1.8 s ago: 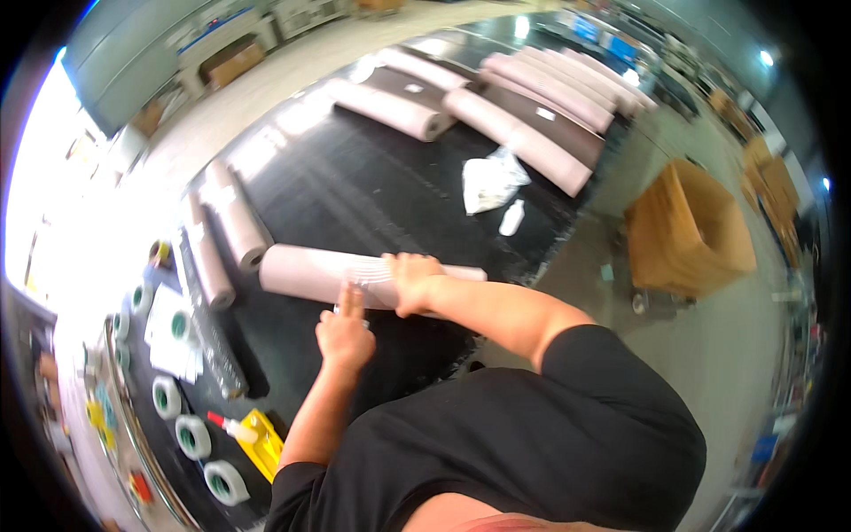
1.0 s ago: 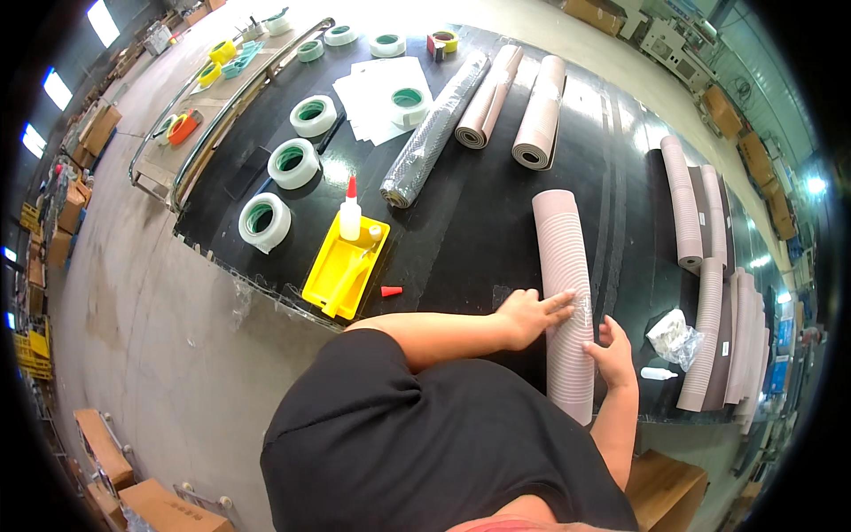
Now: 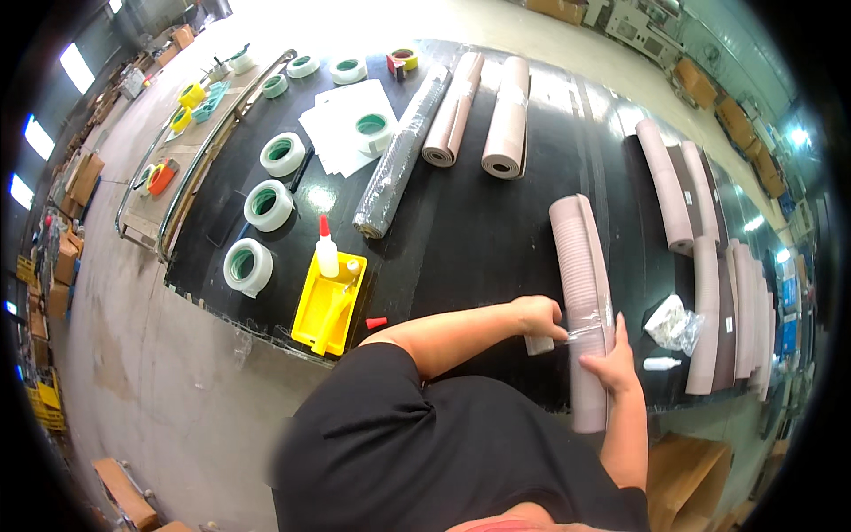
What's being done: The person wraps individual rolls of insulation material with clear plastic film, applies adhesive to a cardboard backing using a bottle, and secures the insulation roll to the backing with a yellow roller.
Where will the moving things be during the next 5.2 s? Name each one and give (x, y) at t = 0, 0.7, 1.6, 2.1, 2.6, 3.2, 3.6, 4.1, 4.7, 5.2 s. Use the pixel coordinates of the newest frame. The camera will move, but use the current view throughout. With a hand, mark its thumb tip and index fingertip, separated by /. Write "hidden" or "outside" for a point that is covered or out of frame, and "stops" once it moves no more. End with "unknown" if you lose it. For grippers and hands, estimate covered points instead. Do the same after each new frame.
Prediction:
pink ribbed foam roll: (586, 309) (586, 298) (566, 138) (556, 138) stops
pink ribbed foam roll: (666, 185) (666, 185) (666, 185) (666, 185) (657, 181) (629, 183) (650, 182) (671, 149) (536, 192) (498, 304)
small roll of clear plastic film: (539, 342) (545, 356) (456, 304) (438, 305) (432, 300) (437, 296) (433, 300) (431, 303) (452, 303) (445, 335)
left hand: (561, 341)/(554, 321) (566, 353)/(558, 351) (469, 310)/(471, 284) (450, 318)/(455, 284) (447, 316)/(448, 285) (451, 312)/(451, 287) (448, 313)/(445, 290) (446, 311)/(444, 291) (465, 316)/(466, 268) (460, 350)/(469, 318)
right hand: (583, 360)/(617, 316) (590, 322)/(614, 304) (566, 143)/(591, 136) (637, 186)/(653, 178) (656, 226)/(680, 218) (636, 230)/(638, 226) (664, 211)/(658, 210) (682, 172)/(669, 170) (583, 294)/(605, 249) (575, 353)/(573, 310)

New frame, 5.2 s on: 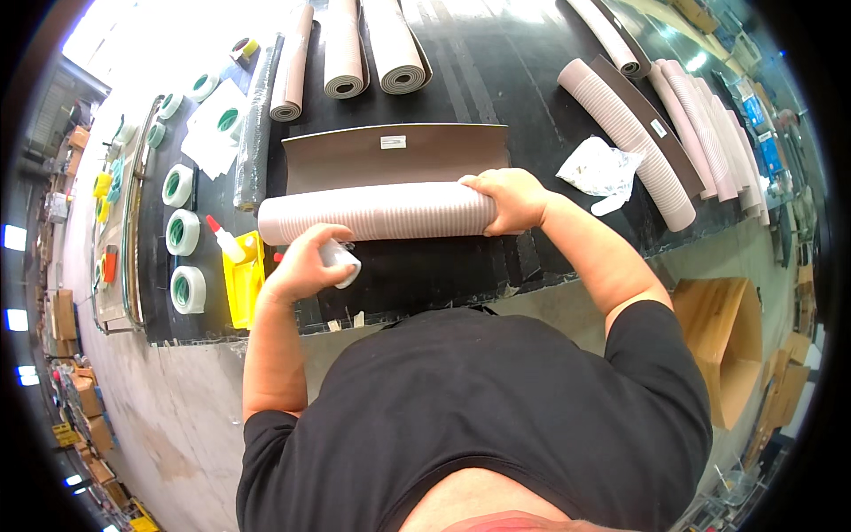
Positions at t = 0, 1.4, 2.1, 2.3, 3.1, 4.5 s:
pink ribbed foam roll: (379, 210) (414, 197) (406, 201) (409, 199) (420, 215) (410, 186)
small roll of clear plastic film: (339, 262) (432, 156) (419, 133) (420, 140) (408, 133) hidden
left hand: (350, 269)/(348, 236) (414, 156)/(433, 128) (409, 133)/(414, 126) (402, 134)/(404, 126) (419, 192)/(422, 185) (416, 145)/(416, 130)
right hand: (489, 225)/(464, 182) (442, 156)/(444, 152) (433, 182)/(435, 178) (425, 178)/(430, 175) (432, 227)/(432, 200) (429, 227)/(441, 166)

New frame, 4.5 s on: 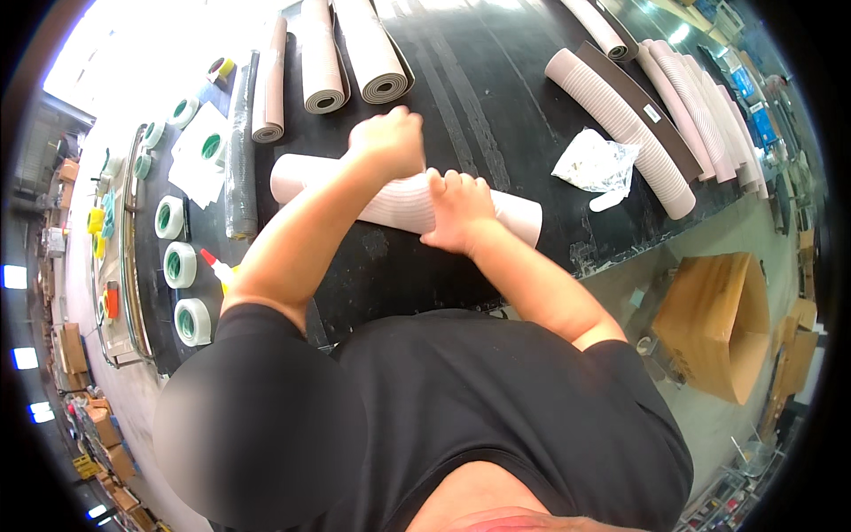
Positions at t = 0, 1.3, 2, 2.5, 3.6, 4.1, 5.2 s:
pink ribbed foam roll: (406, 199) (415, 208) (398, 231) (451, 162) (474, 144) (482, 149) (406, 29)
small roll of clear plastic film: hidden hidden (396, 298) (419, 243) (421, 250) (360, 275) (371, 268)
left hand: (409, 157)/(407, 141) (419, 236)/(426, 197) (389, 308)/(401, 262) (429, 256)/(409, 200) (435, 225)/(435, 228) (368, 253)/(366, 257) (371, 251)/(371, 255)
right hand: (429, 240)/(435, 175) (458, 260)/(471, 184) (448, 287)/(455, 217) (493, 220)/(493, 148) (458, 165)/(490, 120) (478, 178)/(502, 114) (440, 33)/(459, 17)

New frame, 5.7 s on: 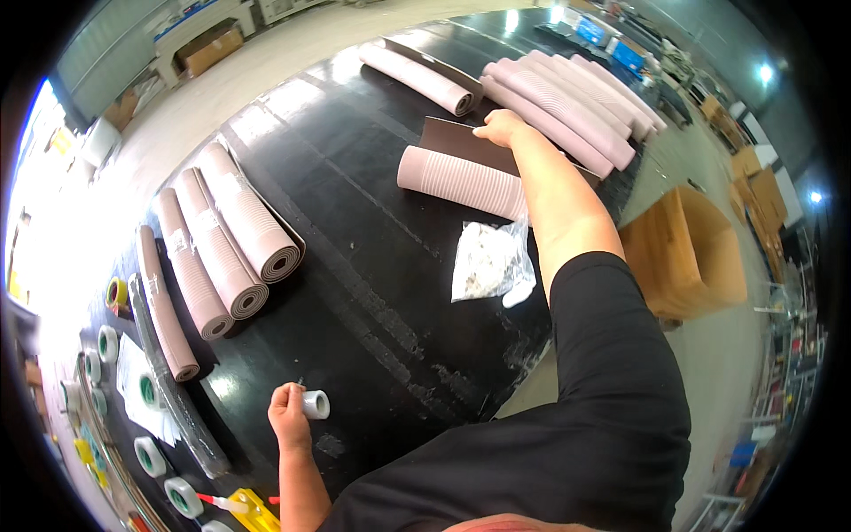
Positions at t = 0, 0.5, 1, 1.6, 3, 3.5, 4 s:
pink ribbed foam roll: (419, 77) (418, 76) (409, 74) (286, 131) (343, 399) (339, 382) (371, 416)
small roll of clear plastic film: (314, 404) (308, 412) (317, 409) hidden (235, 449) stops
left hand: (294, 387)/(301, 389) (282, 402)/(289, 399) (291, 400)/(298, 399) (253, 416)/(232, 415) (318, 460)/(282, 423) (332, 444)/(300, 425) (382, 485)/(355, 457)
right hand: (475, 139)/(485, 126) (452, 100)/(462, 98) (422, 95)/(427, 97) (348, 179)/(363, 158) (414, 409)/(390, 366) (408, 381)/(392, 345) (461, 415)/(436, 386)

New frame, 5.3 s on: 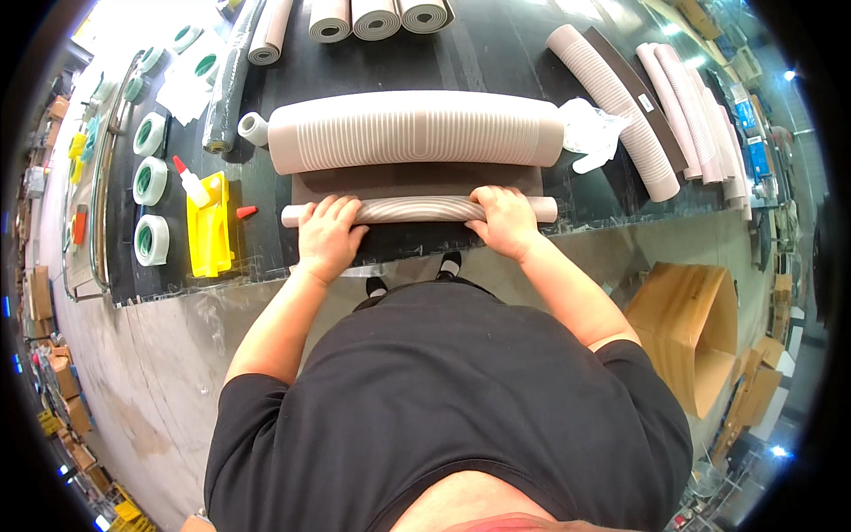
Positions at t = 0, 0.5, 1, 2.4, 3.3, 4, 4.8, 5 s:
pink ribbed foam roll: (418, 157) (418, 183) (418, 187) (408, 117) (411, 155) (398, 173) (395, 153) (411, 155)
left hand: (365, 232)/(357, 203) (368, 248)/(358, 213) (364, 242)/(360, 230) (399, 168)/(387, 148) (420, 208)/(405, 182) (417, 211)/(394, 190) (319, 168)/(294, 153) (307, 167)/(286, 156)
right hand: (470, 225)/(474, 202) (467, 243)/(469, 218) (470, 247)/(467, 226) (459, 182)/(465, 144) (477, 205)/(478, 171) (465, 220)/(461, 175) (465, 201)/(469, 154) (516, 180)/(535, 167)

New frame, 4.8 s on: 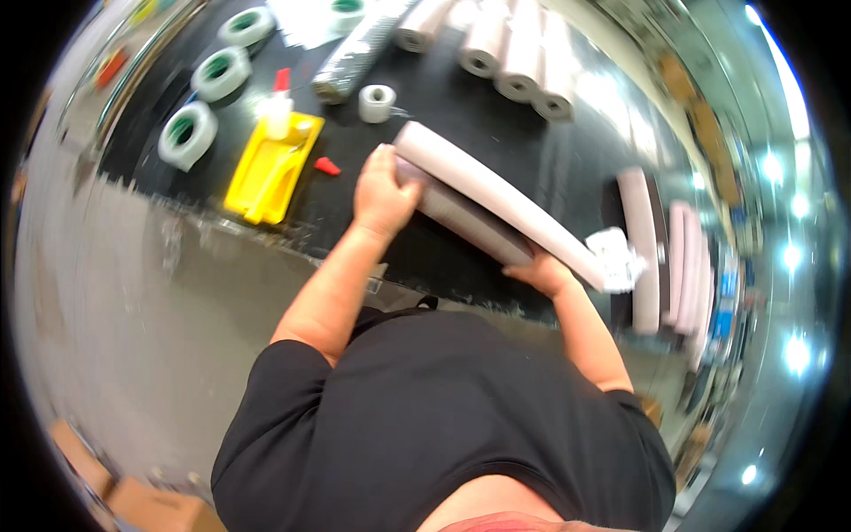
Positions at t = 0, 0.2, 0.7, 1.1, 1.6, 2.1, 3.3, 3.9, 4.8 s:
pink ribbed foam roll: (485, 206) (494, 215) (485, 232) (499, 211) (484, 244) (481, 236) (508, 249) (509, 248) (491, 257)
small roll of clear plastic film: (376, 102) (376, 102) (376, 102) (376, 102) (376, 102) (371, 104) (496, 192) (507, 189) (506, 187)
left hand: (424, 181)/(407, 152) (408, 172)/(390, 147) (381, 173)/(371, 160) (424, 147)/(388, 117) (430, 241)/(415, 180) (380, 92)/(387, 83) (494, 188)/(498, 179) (499, 187)/(507, 182) (471, 225)/(491, 235)
right hand: (511, 272)/(528, 236) (553, 274)/(568, 270) (559, 288)/(564, 284) (551, 238)/(571, 243) (512, 283)/(520, 247) (521, 228)/(517, 219) (511, 247)/(515, 245) (512, 243)/(512, 241) (499, 280)/(507, 261)

